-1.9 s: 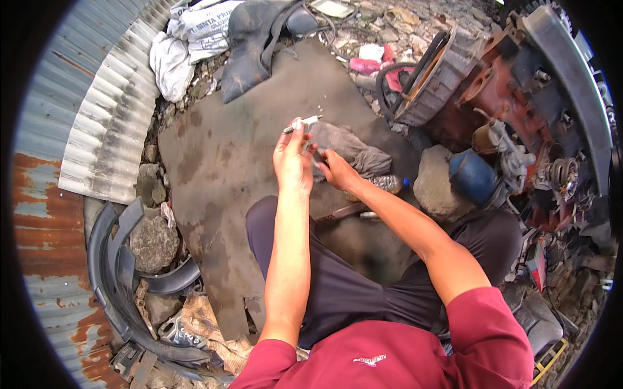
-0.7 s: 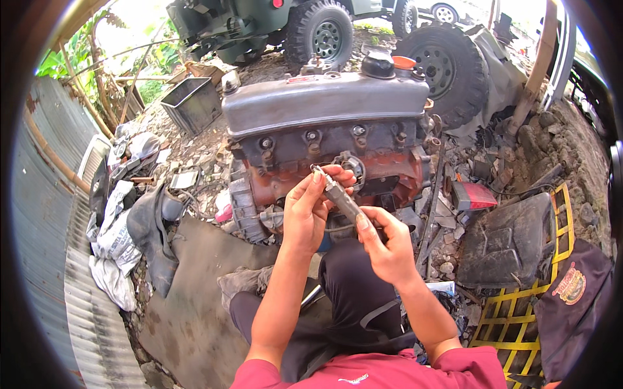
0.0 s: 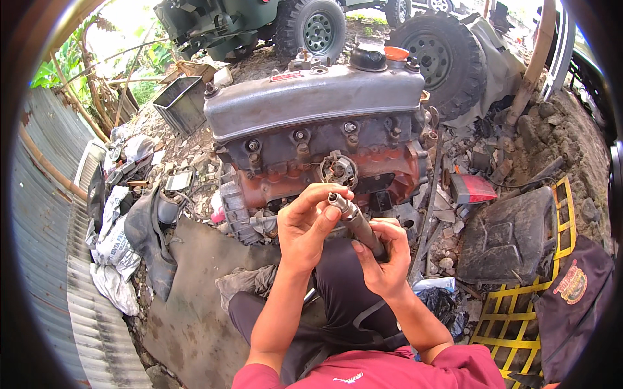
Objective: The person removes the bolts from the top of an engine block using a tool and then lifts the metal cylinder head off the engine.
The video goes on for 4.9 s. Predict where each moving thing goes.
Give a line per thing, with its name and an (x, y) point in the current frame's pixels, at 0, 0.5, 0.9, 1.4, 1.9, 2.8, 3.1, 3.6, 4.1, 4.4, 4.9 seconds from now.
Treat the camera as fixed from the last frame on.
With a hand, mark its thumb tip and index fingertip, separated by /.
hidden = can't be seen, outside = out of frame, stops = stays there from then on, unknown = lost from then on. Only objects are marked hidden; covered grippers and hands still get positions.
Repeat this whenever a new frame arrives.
spark plug: (338, 201) (331, 216) (336, 219) (342, 224) (318, 236) (309, 243) (309, 238) (338, 213) (335, 212) (329, 217) (322, 238)
tubular metal socket wrench: (362, 230) (358, 240) (358, 244) (365, 246) (350, 247) (347, 249) (345, 245) (346, 244) (349, 248) (346, 249) (348, 258)
left hand: (337, 213)/(340, 189) (326, 226)/(336, 207) (332, 229)/(340, 209) (340, 236)/(349, 216) (322, 249)/(319, 223) (316, 251)/(317, 233) (313, 246)/(317, 229) (306, 209)/(335, 191) (327, 220)/(343, 205) (322, 224)/(339, 210) (308, 247)/(337, 238)
right hand: (353, 244)/(372, 224) (347, 251)/(367, 233) (346, 258)/(367, 236) (351, 253)/(374, 238) (338, 255)/(350, 233) (340, 258)/(349, 235) (342, 256)/(349, 232) (350, 252)/(338, 235) (353, 253)/(336, 242) (347, 258)/(335, 247) (340, 268)/(344, 243)

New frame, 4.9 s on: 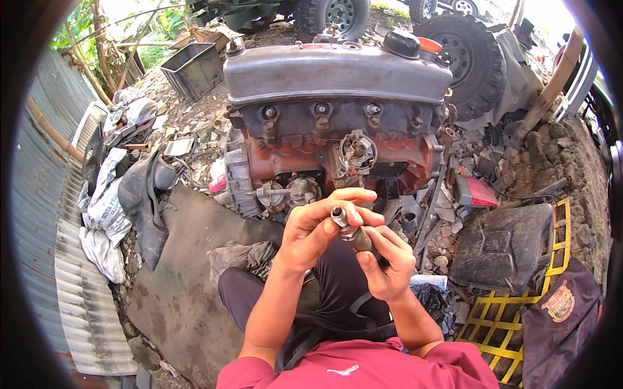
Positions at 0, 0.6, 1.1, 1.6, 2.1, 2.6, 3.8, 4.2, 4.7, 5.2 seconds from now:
spark plug: (341, 218) (360, 187) (402, 140) (424, 116) (414, 111) stops
tubular metal socket wrench: (362, 242) (370, 222) (416, 186) (448, 139) (439, 120) (437, 117) (397, 171) stops
left hand: (330, 226)/(359, 220) (350, 193)/(375, 183) (401, 145)/(412, 139) (432, 131)/(430, 120) (436, 126)/(418, 115) (429, 148)/(433, 146) (404, 157)/(406, 162) (401, 157)/(404, 162) (403, 155)/(405, 161) (399, 153)/(402, 158)
right hand: (352, 252)/(360, 226) (366, 234)/(367, 220) (414, 204)/(425, 192) (458, 147)/(458, 141) (449, 119)/(451, 123) (445, 115)/(449, 119) (419, 115)/(420, 115) (412, 115)/(415, 115) (414, 109)/(423, 112) (415, 115)/(420, 112)

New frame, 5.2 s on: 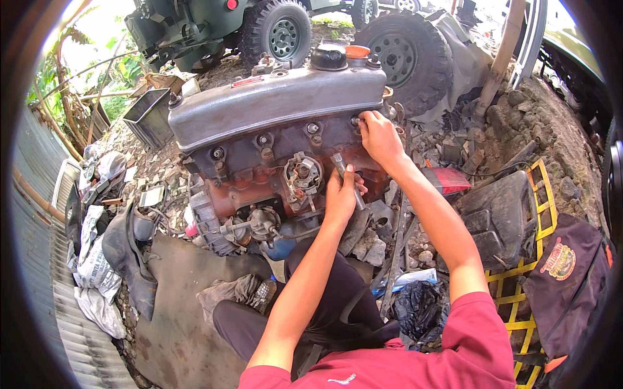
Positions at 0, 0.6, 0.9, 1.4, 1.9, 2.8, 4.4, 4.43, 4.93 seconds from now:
tubular metal socket wrench: (348, 181) (348, 183) (346, 183) (344, 185) (344, 184) (345, 184) (348, 181) (349, 181) (377, 153)
left hand: (349, 164)/(355, 168) (348, 166)/(353, 171) (347, 167)/(352, 171) (345, 167)/(350, 173) (346, 168)/(351, 172) (347, 168)/(352, 171) (354, 170)/(359, 175) (353, 169)/(359, 174) (366, 168)/(376, 172)
right hand: (359, 123)/(364, 119) (358, 120)/(369, 123) (358, 122)/(369, 121) (361, 118)/(370, 119) (356, 120)/(365, 119) (355, 117)/(367, 120) (360, 115)/(370, 118) (363, 116)/(372, 116) (388, 164)/(392, 151)

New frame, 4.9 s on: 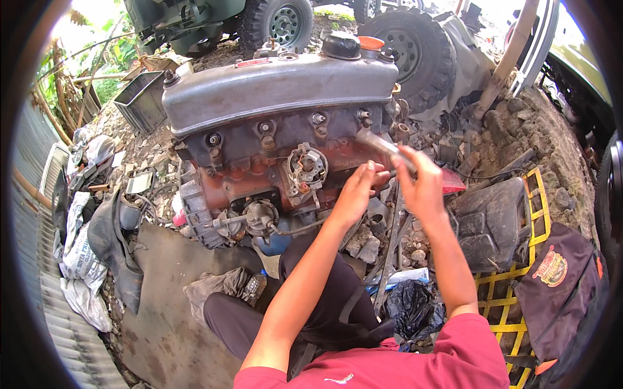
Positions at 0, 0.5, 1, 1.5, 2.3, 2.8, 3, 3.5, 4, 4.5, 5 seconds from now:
tubular metal socket wrench: (385, 149) (379, 113) stops
left hand: (371, 163)/(380, 168) (389, 192)/(385, 184) (388, 194)/(381, 187) (388, 195)/(384, 190) (386, 191)/(385, 188) (386, 191)/(385, 188) (386, 191)/(384, 189) (382, 191)/(382, 189) stops
right hand: (396, 161)/(400, 148) (390, 122)/(390, 109) (380, 105)/(393, 103) (383, 110)/(397, 103) (375, 111)/(394, 110) (378, 116)/(394, 107) (379, 116)/(394, 101) (387, 117)/(395, 104) (390, 113)/(398, 105) (388, 119)/(387, 99) (382, 114)/(396, 106)

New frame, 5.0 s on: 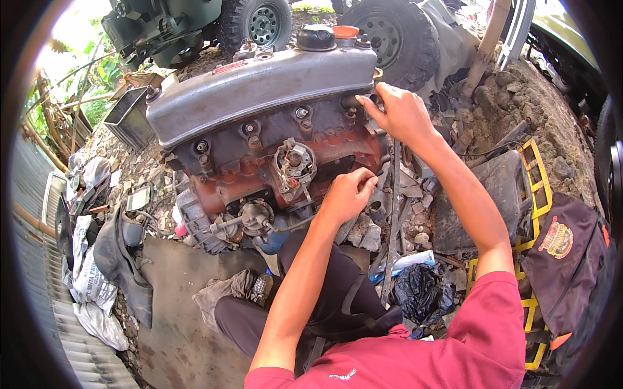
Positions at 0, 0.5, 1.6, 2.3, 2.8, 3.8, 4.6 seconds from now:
tubular metal socket wrench: (360, 101) (357, 101) (361, 100) (360, 101) (361, 98) (359, 164) (349, 164)
left hand: (373, 181)/(371, 179) (373, 180)/(371, 179) (371, 182)/(370, 180) (371, 185)/(368, 183) (370, 185)/(368, 183) (364, 170)/(352, 160) (355, 171)/(345, 170)
right hand: (364, 101)/(378, 91) (365, 104)/(372, 93) (365, 98)/(375, 88) (349, 102)/(363, 91) (347, 101)/(366, 89) (356, 138)/(366, 142) (353, 113)/(357, 109)

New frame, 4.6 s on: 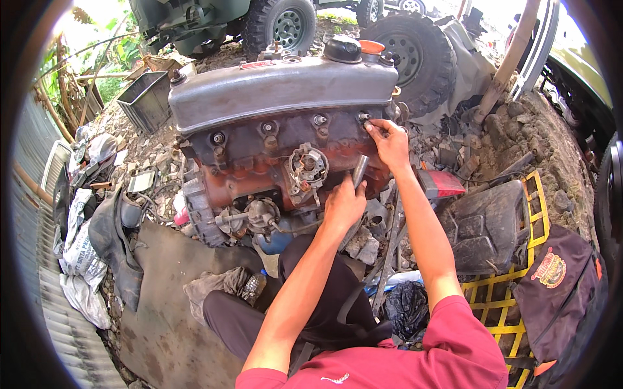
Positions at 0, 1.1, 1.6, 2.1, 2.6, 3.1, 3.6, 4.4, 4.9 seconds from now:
tubular metal socket wrench: (357, 176) (351, 175) (352, 177) (355, 170) (352, 168) (353, 165) (354, 162) (349, 165) (349, 165)
left hand: (362, 183)/(352, 181) (357, 182)/(345, 182) (356, 183)/(346, 184) (360, 174)/(351, 174) (360, 173)/(351, 174) (360, 168)/(354, 172) (362, 169)/(354, 169) (356, 170)/(350, 170) (354, 170)/(347, 170)
right hand: (367, 127)/(371, 123) (364, 127)/(370, 122) (362, 125)/(369, 121) (364, 142)/(360, 142) (365, 126)/(369, 120) stops

